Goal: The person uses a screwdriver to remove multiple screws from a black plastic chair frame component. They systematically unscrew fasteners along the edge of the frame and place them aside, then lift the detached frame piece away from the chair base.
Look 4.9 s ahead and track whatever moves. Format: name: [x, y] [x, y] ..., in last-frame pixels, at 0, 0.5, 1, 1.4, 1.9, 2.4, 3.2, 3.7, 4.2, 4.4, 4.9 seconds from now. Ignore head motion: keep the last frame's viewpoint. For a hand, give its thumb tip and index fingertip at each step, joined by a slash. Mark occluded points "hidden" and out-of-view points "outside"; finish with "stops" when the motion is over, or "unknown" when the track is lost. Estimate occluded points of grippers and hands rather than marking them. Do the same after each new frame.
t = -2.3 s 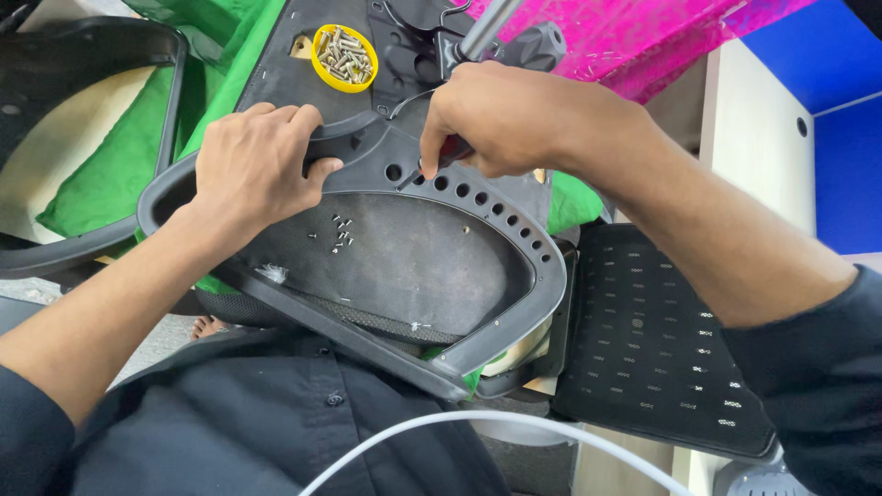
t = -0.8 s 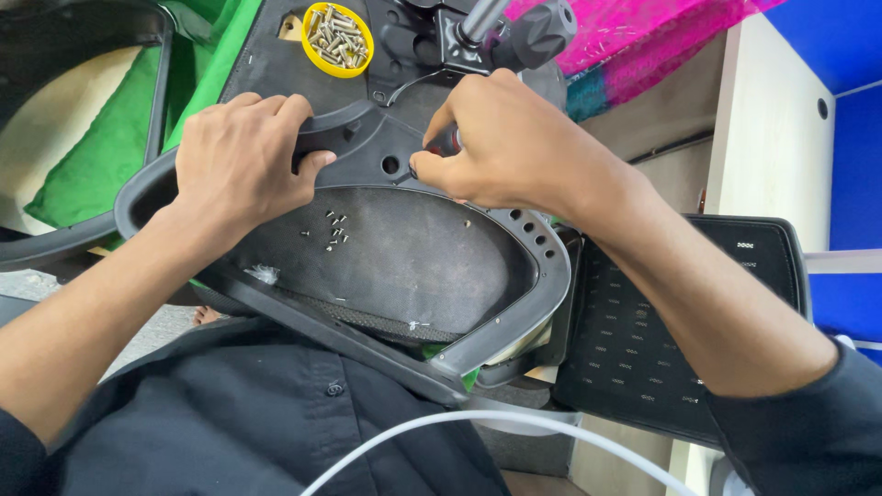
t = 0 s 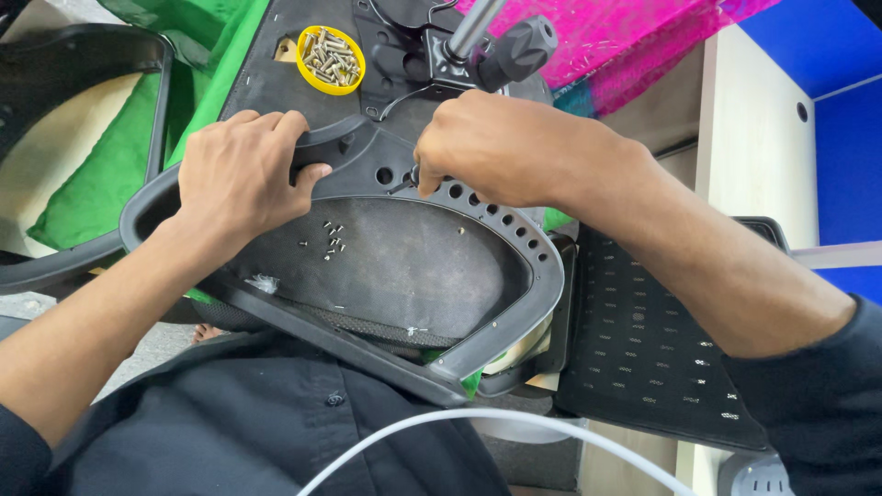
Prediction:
red and black screwdriver: [416, 175] [435, 151] [431, 148] [423, 161] [434, 167] [437, 151] [433, 144] [449, 163] [454, 153] [451, 143] [440, 148]
right hand: [469, 176]/[415, 184] [419, 198]/[443, 141] [439, 166]/[442, 152] [442, 169]/[410, 143] [456, 170]/[413, 160] [421, 153]/[422, 116] [438, 170]/[431, 152] [495, 169]/[434, 171] [425, 191]/[446, 132] [433, 171]/[451, 148] [436, 158]/[436, 128]

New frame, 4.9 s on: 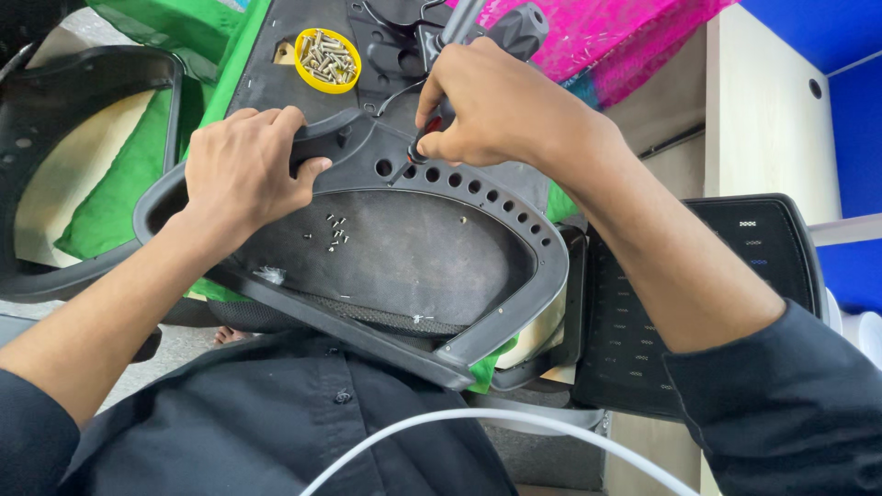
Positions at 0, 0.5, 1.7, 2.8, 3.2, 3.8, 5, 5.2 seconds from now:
red and black screwdriver: [427, 138] [419, 140] [432, 133] [440, 131] [443, 135] [447, 130] [440, 136] [439, 139]
left hand: [325, 168]/[288, 142] [322, 168]/[286, 144] [323, 169]/[286, 142] [324, 166]/[288, 137] [336, 150]/[319, 99] [370, 166]/[387, 192] stops
right hand: [423, 148]/[422, 119] [445, 145]/[407, 137] [438, 153]/[426, 127] [436, 143]/[435, 119] [410, 166]/[407, 104] [442, 144]/[443, 99] [426, 126]/[459, 81] [416, 132]/[440, 110]

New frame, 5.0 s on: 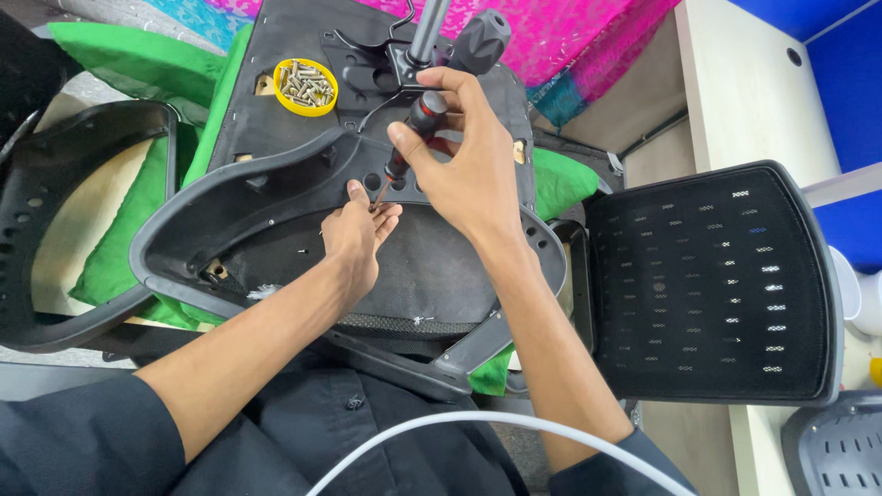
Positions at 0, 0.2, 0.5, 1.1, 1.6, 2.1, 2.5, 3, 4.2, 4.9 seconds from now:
red and black screwdriver: [411, 141] [411, 143] [438, 125] [425, 134] [409, 139] [401, 147] [411, 148] [395, 142] [426, 173] [425, 188]
right hand: [395, 132]/[422, 86] [387, 139]/[409, 116] [439, 100]/[463, 79] [414, 114]/[437, 89] [397, 137]/[410, 84] [376, 158]/[386, 127] [408, 155]/[394, 104] [388, 156]/[381, 101] [402, 179]/[420, 154] [420, 202]/[427, 167]

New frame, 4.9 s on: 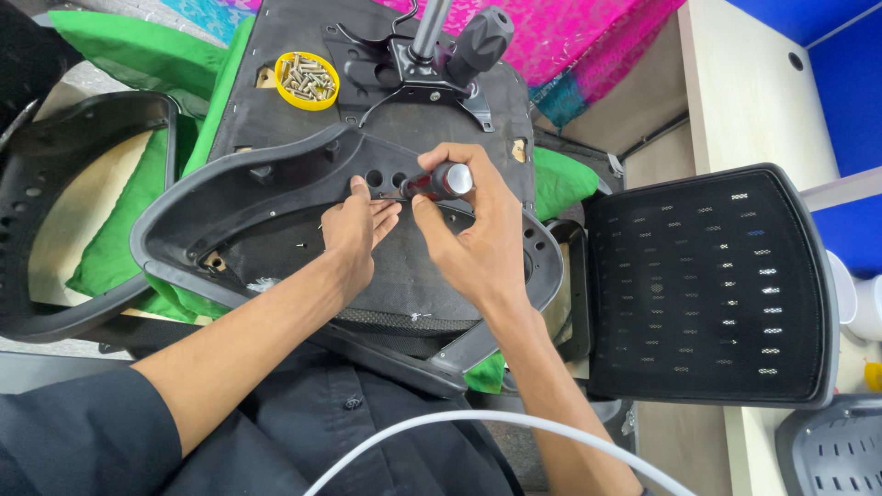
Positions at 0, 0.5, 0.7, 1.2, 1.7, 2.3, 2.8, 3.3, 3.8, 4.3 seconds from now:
red and black screwdriver: [429, 185] [482, 197] [485, 211] [488, 221] [469, 221] [389, 176] [305, 147] [269, 143] [255, 151] [265, 142]
small metal screw: [375, 200] [382, 202] [378, 207] [365, 223] [350, 242] [356, 255] stops
left hand: [356, 179]/[386, 201] [385, 191]/[386, 204] [369, 197]/[378, 199] [381, 201]/[383, 209] [339, 250]/[345, 234] [278, 201]/[274, 181] [236, 206]/[213, 171] stops
right hand: [423, 199]/[430, 163] [482, 213]/[502, 175] [491, 224]/[517, 186] [519, 233]/[545, 195] [498, 228]/[528, 188] [386, 177]/[421, 123] [283, 152]/[301, 82] [262, 163]/[239, 93] [251, 179]/[227, 123] [260, 160]/[243, 115]

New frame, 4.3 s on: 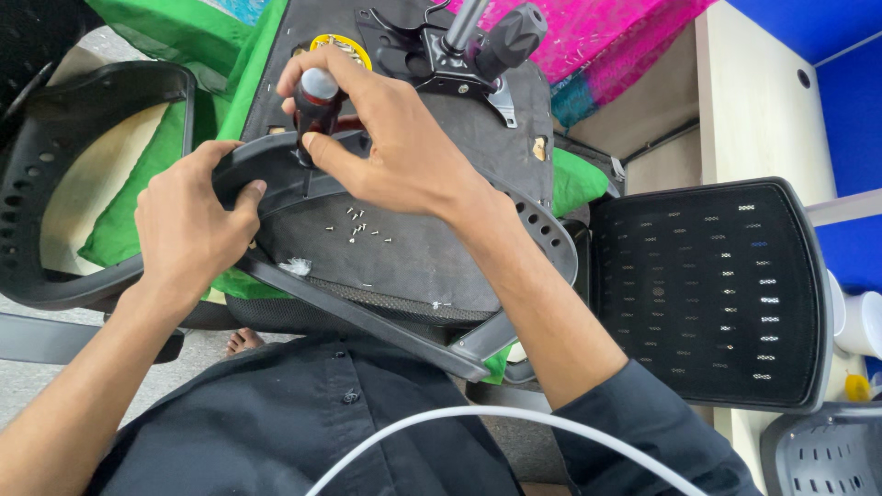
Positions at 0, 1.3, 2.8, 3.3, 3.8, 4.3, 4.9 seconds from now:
red and black screwdriver: [313, 121] [340, 142] [291, 150] [320, 135] [312, 142] [332, 144] [300, 134]
left hand: [259, 187]/[239, 150] [260, 190]/[240, 151] [290, 187]/[305, 175] [312, 191]/[302, 179] [326, 196]/[296, 147] [334, 183]/[311, 155] [339, 167]/[302, 140]
right hand: [306, 139]/[295, 92] [347, 71]/[340, 119] [246, 81]/[240, 112] [299, 148]/[313, 108] [324, 172]/[308, 137] [332, 177]/[299, 113] [304, 145]/[303, 118]

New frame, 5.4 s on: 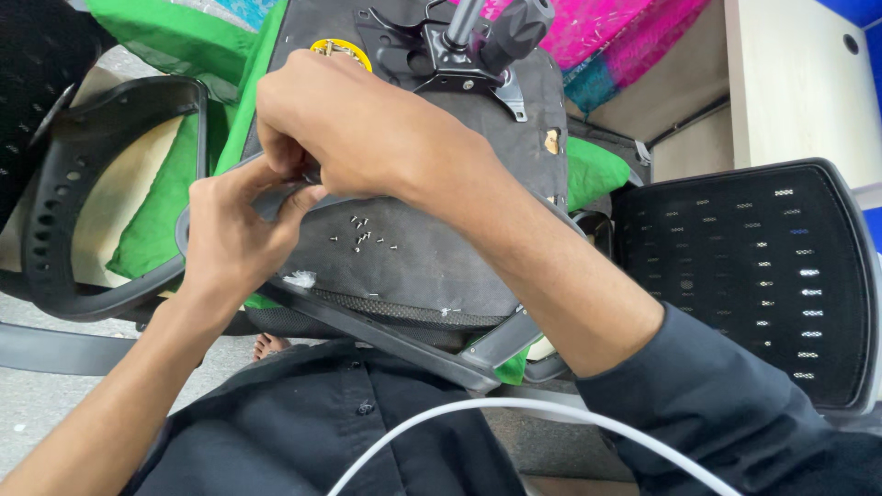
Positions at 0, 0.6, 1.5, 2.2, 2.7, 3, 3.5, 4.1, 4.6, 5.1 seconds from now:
red and black screwdriver: [309, 165] [301, 125] [295, 167] [296, 166] [292, 172] [301, 167] [297, 162] [307, 141] [295, 150] [288, 154]
left hand: [314, 192]/[301, 164] [318, 175]/[285, 168] [313, 192]/[292, 164] [323, 183]/[279, 177] [313, 198]/[299, 177] [304, 195]/[301, 190] [319, 189]/[305, 158] [330, 177]/[297, 158] [302, 197]/[290, 150] [294, 191]/[286, 176]
right hand: [323, 183]/[299, 162] [294, 147]/[343, 119] [279, 154]/[282, 146] [325, 175]/[325, 149] [323, 178]/[298, 176] [306, 178]/[304, 171] [281, 158]/[239, 106] [319, 160]/[345, 135] [315, 148]/[282, 149] [285, 172]/[261, 166]

